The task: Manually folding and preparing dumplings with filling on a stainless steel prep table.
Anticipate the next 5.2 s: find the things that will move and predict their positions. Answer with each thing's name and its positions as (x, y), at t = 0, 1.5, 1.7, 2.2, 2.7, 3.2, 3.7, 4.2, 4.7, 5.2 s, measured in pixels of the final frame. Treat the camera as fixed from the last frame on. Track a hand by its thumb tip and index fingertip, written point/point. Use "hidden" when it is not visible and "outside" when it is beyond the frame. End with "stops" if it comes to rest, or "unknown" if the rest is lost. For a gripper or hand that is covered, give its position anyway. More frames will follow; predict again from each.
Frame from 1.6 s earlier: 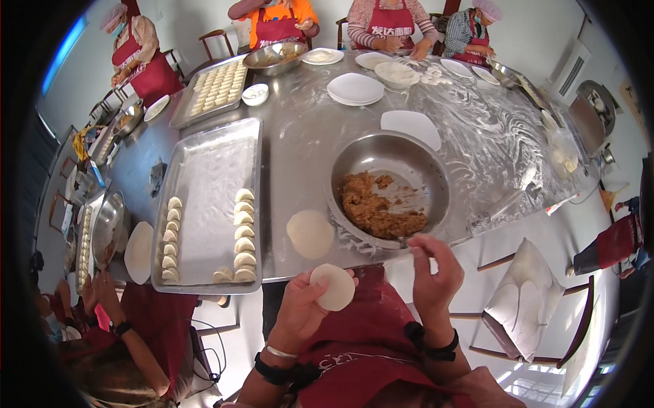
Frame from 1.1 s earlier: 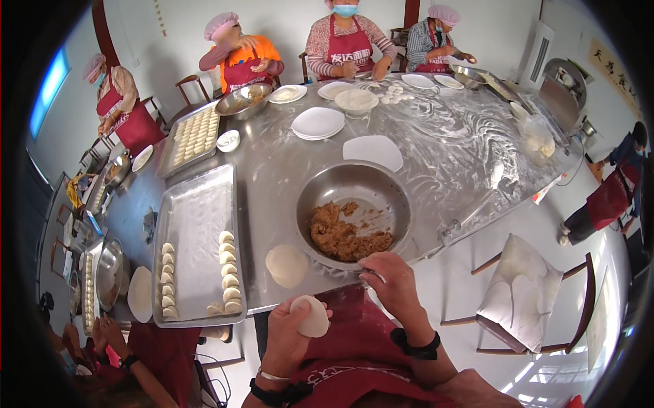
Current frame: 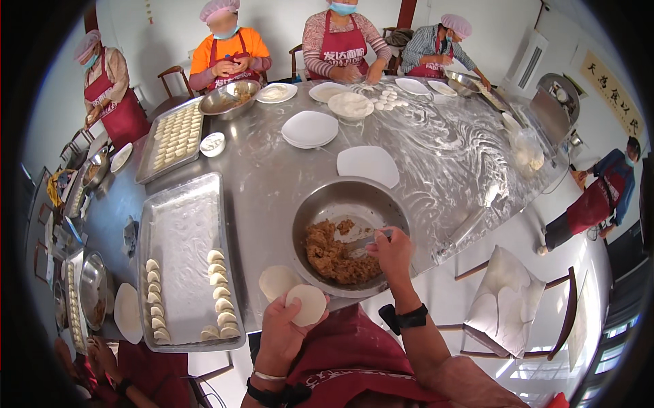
round dumpling wrapper: (306, 305) (294, 280) (299, 273) (284, 278) (300, 291) (295, 293) (299, 293) (305, 302) (289, 296) (290, 297)
flat metal filling spatula: (368, 242) (359, 240) (344, 250) (321, 289) (341, 274) (343, 272) hidden hidden hidden hidden
left hand: (299, 298)/(309, 289) (277, 272)/(290, 264) (276, 265)/(294, 256) (260, 268)/(281, 262) (272, 281)/(296, 273) (273, 285)/(295, 274) (276, 285)/(298, 273) (314, 311)/(311, 285) (288, 302)/(282, 280) (292, 304)/(282, 282)
right hand: (378, 232)/(377, 235) (375, 233)/(370, 231) (362, 244)/(356, 242) (345, 295)/(339, 291) (359, 261)/(352, 262) (373, 257)/(365, 257) (342, 311)/(339, 290) (314, 301)/(313, 292) (310, 298)/(312, 280) (300, 300)/(302, 287)

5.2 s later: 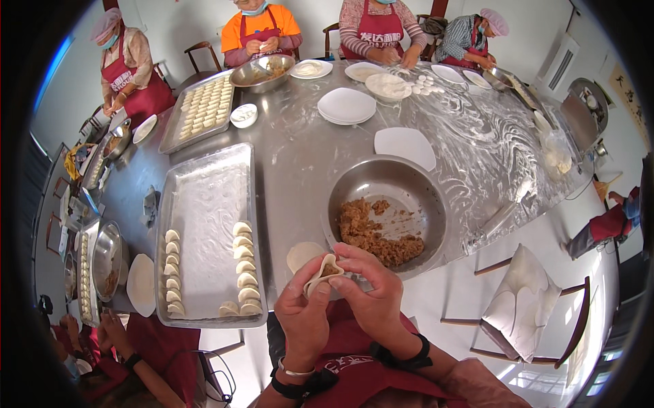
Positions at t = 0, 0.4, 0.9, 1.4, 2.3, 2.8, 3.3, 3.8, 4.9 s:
round dumpling wrapper: (324, 274) (323, 278) (315, 289) (323, 293) (322, 300) (317, 289) (325, 293) (327, 297) (330, 304)
left hand: (325, 283)/(316, 259) (324, 287)/(318, 261) (315, 293)/(301, 265) (324, 300)/(317, 271) (327, 305)/(319, 266) (327, 295)/(316, 266) (331, 300)/(321, 269) (333, 305)/(320, 267) (332, 311)/(320, 274)
right hand: (334, 278)/(338, 265) (339, 280)/(338, 263) (324, 292)/(324, 278) (335, 291)/(332, 274) (332, 299)/(327, 285) (331, 291)/(330, 279) (328, 297)/(326, 276) (325, 305)/(323, 282) (323, 310)/(319, 294)

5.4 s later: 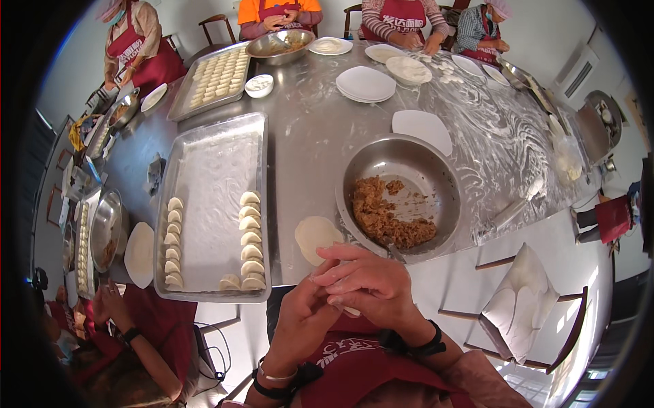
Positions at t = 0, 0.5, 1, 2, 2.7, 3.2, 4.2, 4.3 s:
round dumpling wrapper: (345, 301) (329, 284) (334, 268) (332, 277) (323, 276) (330, 277) (333, 283) (326, 287)
left hand: (340, 297)/(336, 260) (335, 289)/(337, 256) (318, 274)/(331, 249) (303, 274)/(331, 251) (297, 274)/(330, 257) (302, 271)/(337, 258) (297, 276)/(334, 265) (296, 277)/(332, 266)
right hand: (330, 301)/(330, 291) (330, 288)/(323, 269) (328, 279)/(322, 247) (338, 280)/(335, 259) (331, 282)/(327, 273) (330, 279)/(328, 271) (329, 287)/(322, 266) (328, 286)/(321, 265)

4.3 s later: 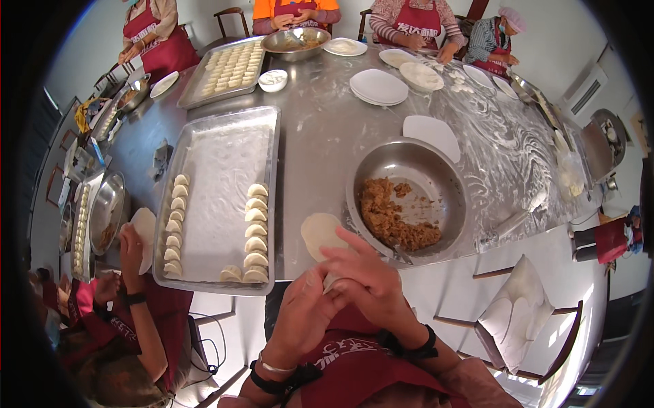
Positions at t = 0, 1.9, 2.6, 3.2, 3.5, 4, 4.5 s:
round dumpling wrapper: (336, 282) (241, 259) (242, 260) (238, 260) stops
left hand: (307, 269)/(342, 261) (237, 261)/(242, 250) (234, 262)/(246, 249) (255, 265)/(256, 247) (309, 288)/(312, 274) (321, 288)/(324, 276) (309, 248)/(314, 240)
right hand: (337, 282)/(332, 259) (361, 298)/(356, 288) (359, 294)/(353, 285) (339, 254)/(341, 231) (320, 249)/(321, 225) (320, 238)/(320, 226) (330, 230)/(326, 226)

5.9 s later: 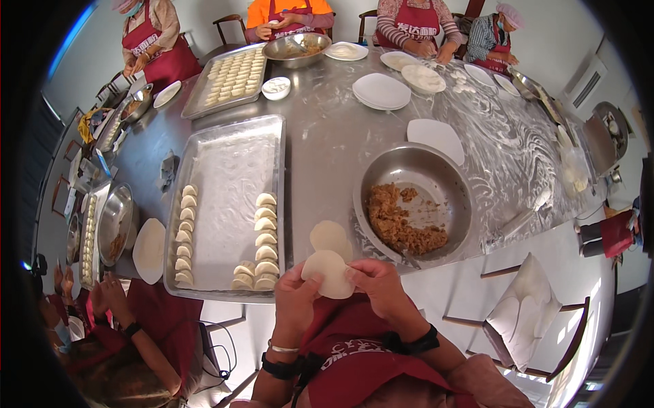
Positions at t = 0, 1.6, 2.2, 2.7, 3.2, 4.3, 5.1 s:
round dumpling wrapper: (329, 274) (352, 263) (361, 269) (359, 267) (358, 236) (363, 253) (353, 254)
flat metal filling spatula: (411, 259) (404, 254) (434, 223) (420, 218) (419, 214) (403, 245) (428, 234)
left hand: (318, 275)/(320, 260) (331, 268)/(338, 245) (340, 271)/(347, 251) (341, 267)/(347, 248) (337, 233)/(346, 219) (331, 239)/(355, 231) (318, 244)/(345, 234)
right hand: (348, 271)/(342, 267) (408, 274)/(410, 254) (450, 220)/(446, 218) (432, 212)/(426, 211) (441, 213)/(434, 209) (425, 236)/(416, 233) (453, 233)/(445, 230)

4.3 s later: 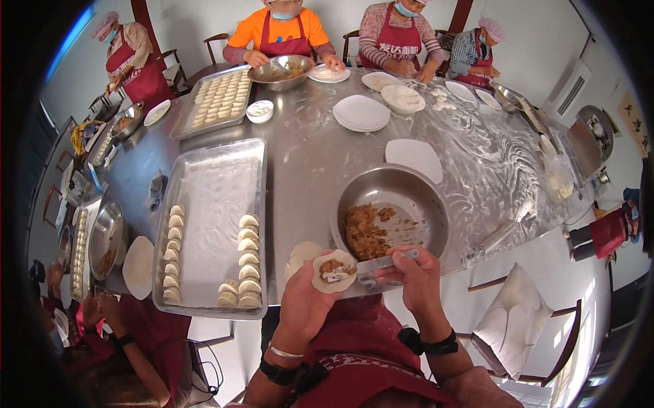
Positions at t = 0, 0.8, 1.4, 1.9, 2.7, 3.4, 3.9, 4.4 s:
round dumpling wrapper: (333, 271) (323, 274) (340, 282) (330, 284) (325, 274) (321, 280) (327, 285) (331, 290)
flat metal filling spatula: (378, 263) (403, 252) hidden hidden hidden hidden hidden (383, 265)
left hand: (307, 259)/(330, 251) (295, 264)/(322, 254) (316, 273)/(340, 262) (341, 291)/(340, 267) (317, 283)/(313, 260) (320, 287)/(312, 262) (326, 293)/(327, 272) (325, 294)/(326, 270)
right hand: (399, 254)/(390, 252) (427, 250)/(420, 247) (353, 304)/(354, 291) (342, 282)/(342, 267) (335, 281)/(337, 267) (333, 287)/(335, 270) (337, 291)/(339, 278) (334, 296)/(334, 284)

